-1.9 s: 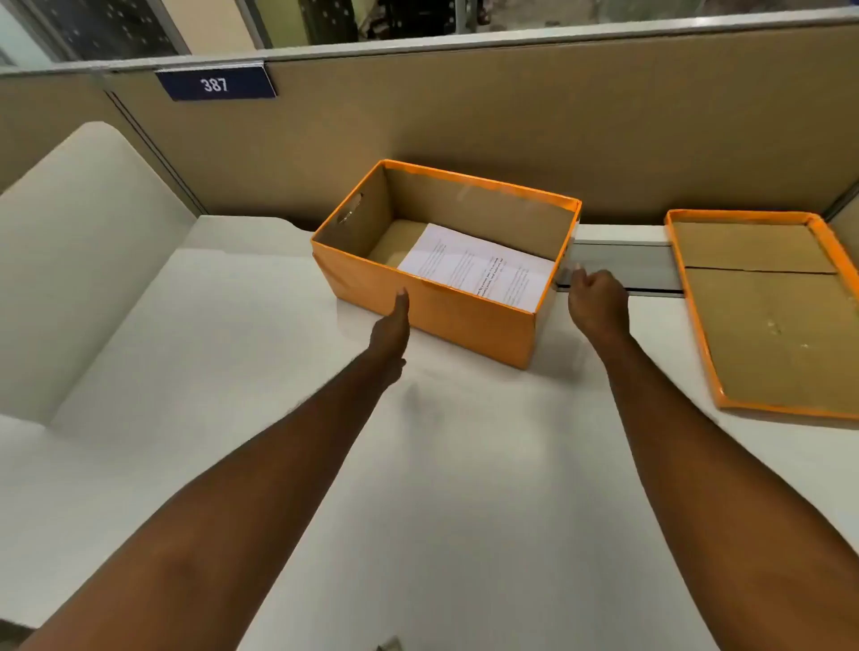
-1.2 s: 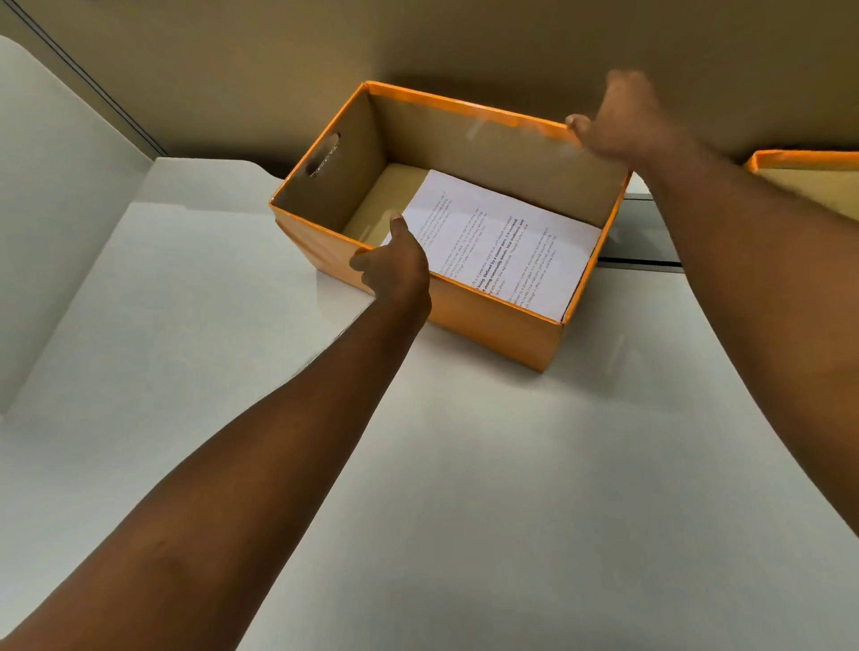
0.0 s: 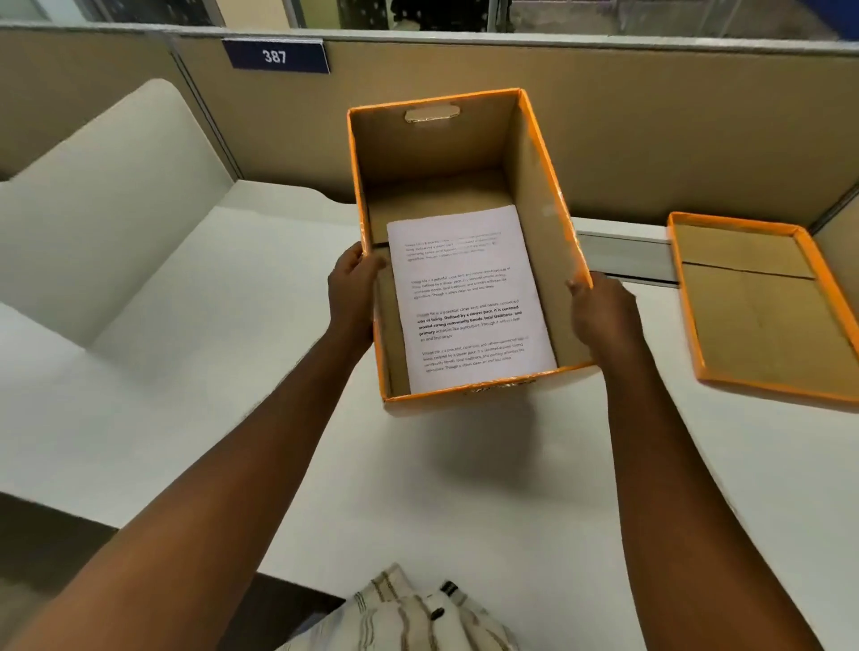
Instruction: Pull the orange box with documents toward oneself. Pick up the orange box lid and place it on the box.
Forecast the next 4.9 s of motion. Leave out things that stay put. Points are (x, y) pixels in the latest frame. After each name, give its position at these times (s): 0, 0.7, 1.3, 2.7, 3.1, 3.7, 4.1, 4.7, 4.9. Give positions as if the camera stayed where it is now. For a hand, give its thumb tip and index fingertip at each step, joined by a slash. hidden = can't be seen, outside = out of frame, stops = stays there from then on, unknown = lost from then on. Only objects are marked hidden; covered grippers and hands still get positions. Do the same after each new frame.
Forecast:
orange cardboard box with documents: (463, 255) (389, 402) (392, 422) (398, 394) stops
left hand: (380, 262)/(387, 254) (299, 373)/(304, 384) (309, 383)/(323, 390) (347, 387)/(355, 384) (548, 416)/(557, 425) (668, 375)/(661, 391) (689, 331)/(681, 346) (692, 332)/(700, 330) (685, 332)/(689, 328)
right hand: (576, 281)/(575, 295) (498, 471)/(496, 473) (475, 489)/(481, 491) (493, 466)/(504, 472) (611, 446)/(603, 465) (769, 384)/(779, 395) (828, 323)/outside (822, 325)/outside (835, 325)/(858, 329)

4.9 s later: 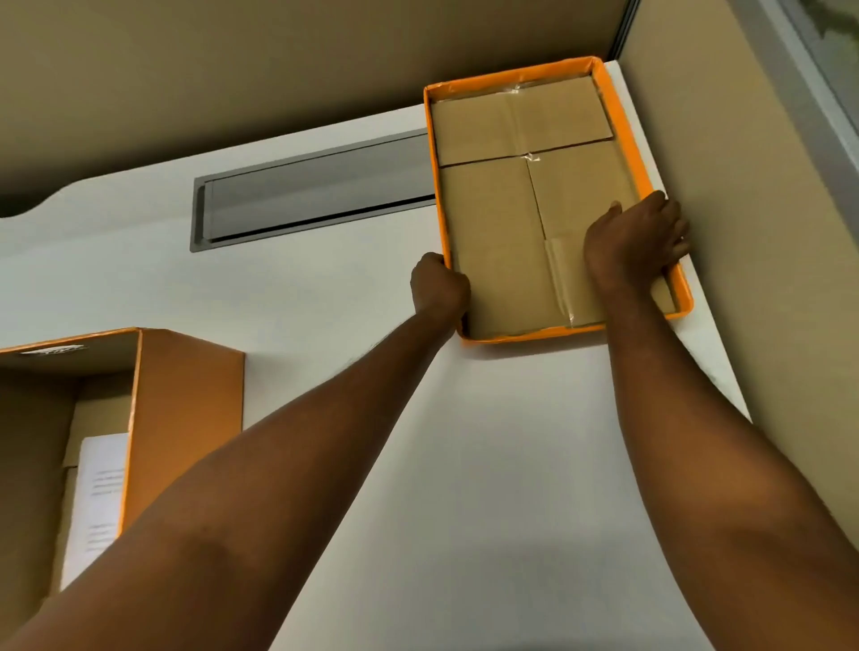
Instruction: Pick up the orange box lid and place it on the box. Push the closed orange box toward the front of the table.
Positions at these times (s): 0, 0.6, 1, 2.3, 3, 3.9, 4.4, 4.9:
orange box lid: (548, 201) (406, 313) (283, 384) outside outside outside outside (9, 589)
left hand: (448, 282)/(456, 272) (262, 374)/(281, 381) (84, 472)/(126, 465) outside unknown
right hand: (625, 208)/(655, 202) (525, 352)/(549, 336) (412, 434)/(450, 403) outside unknown

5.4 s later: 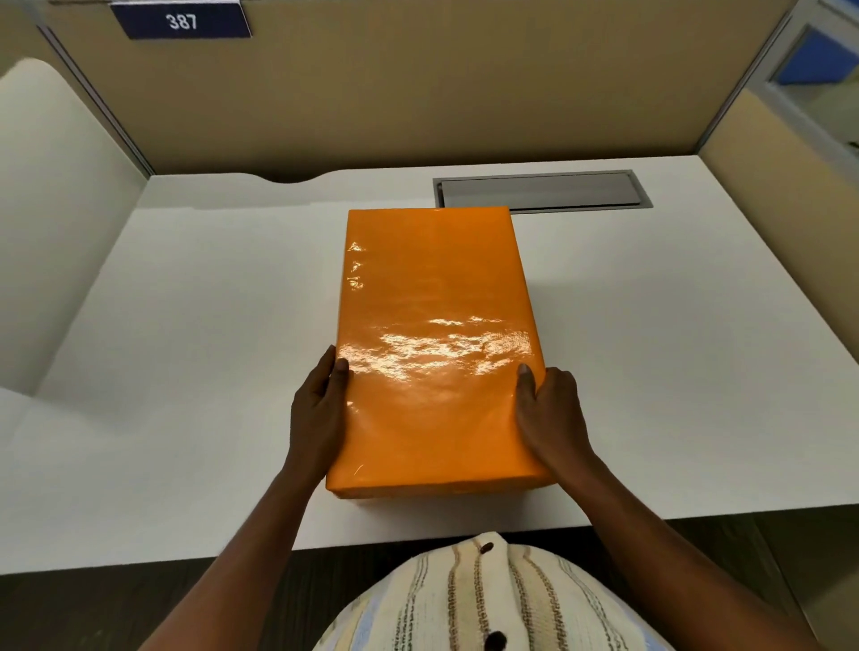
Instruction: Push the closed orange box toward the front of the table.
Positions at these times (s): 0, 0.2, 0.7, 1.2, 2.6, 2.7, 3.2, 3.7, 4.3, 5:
orange cardboard box with documents: (435, 369) (435, 369) (435, 369) (435, 369) (435, 369) (435, 369) (439, 365) (441, 364) (369, 300) (160, 193)
orange box lid: (435, 345) (436, 345) (438, 343) (439, 346) (437, 345) (437, 345) (438, 343) (442, 344) (359, 263) (138, 152)
left hand: (335, 360)/(334, 342) (335, 360)/(334, 344) (358, 319)/(329, 293) (374, 273)/(347, 251) (361, 323)/(332, 311) (365, 336)/(343, 320) (363, 342)/(353, 326) (342, 390)/(328, 372) (265, 315)/(259, 302) (52, 195)/(54, 201)
right hand: (524, 366)/(538, 372) (524, 367)/(539, 373) (514, 338)/(549, 309) (484, 281)/(517, 253) (506, 329)/(539, 305) (503, 342)/(538, 318) (502, 343)/(534, 330) (549, 365)/(545, 357) (441, 295)/(449, 284) (211, 182)/(238, 180)

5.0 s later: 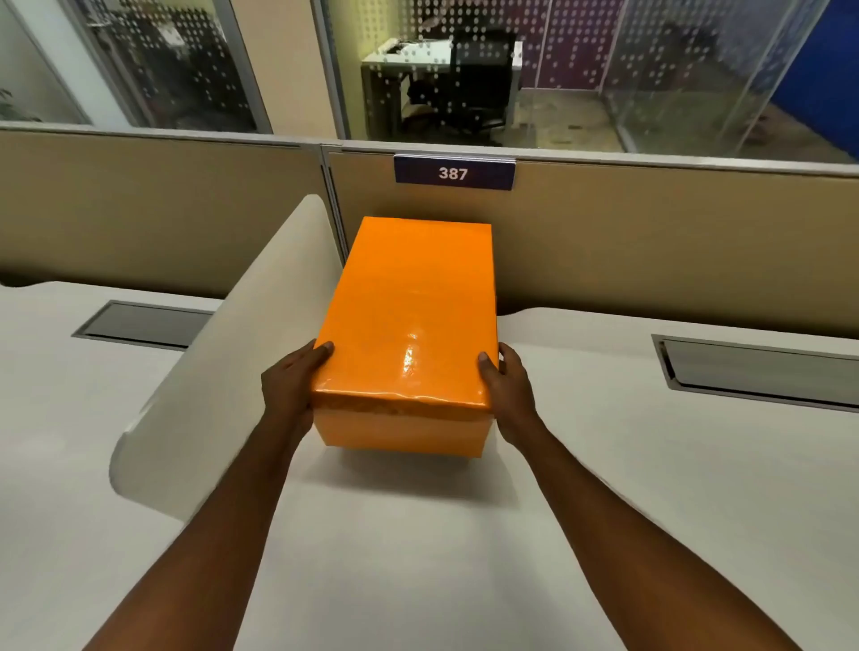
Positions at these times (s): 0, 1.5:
orange cardboard box with documents: (409, 342) (368, 332)
orange box lid: (413, 309) (367, 303)
left hand: (329, 347)/(319, 344) (351, 351)/(321, 329)
right hand: (483, 352)/(496, 343) (413, 343)/(437, 339)

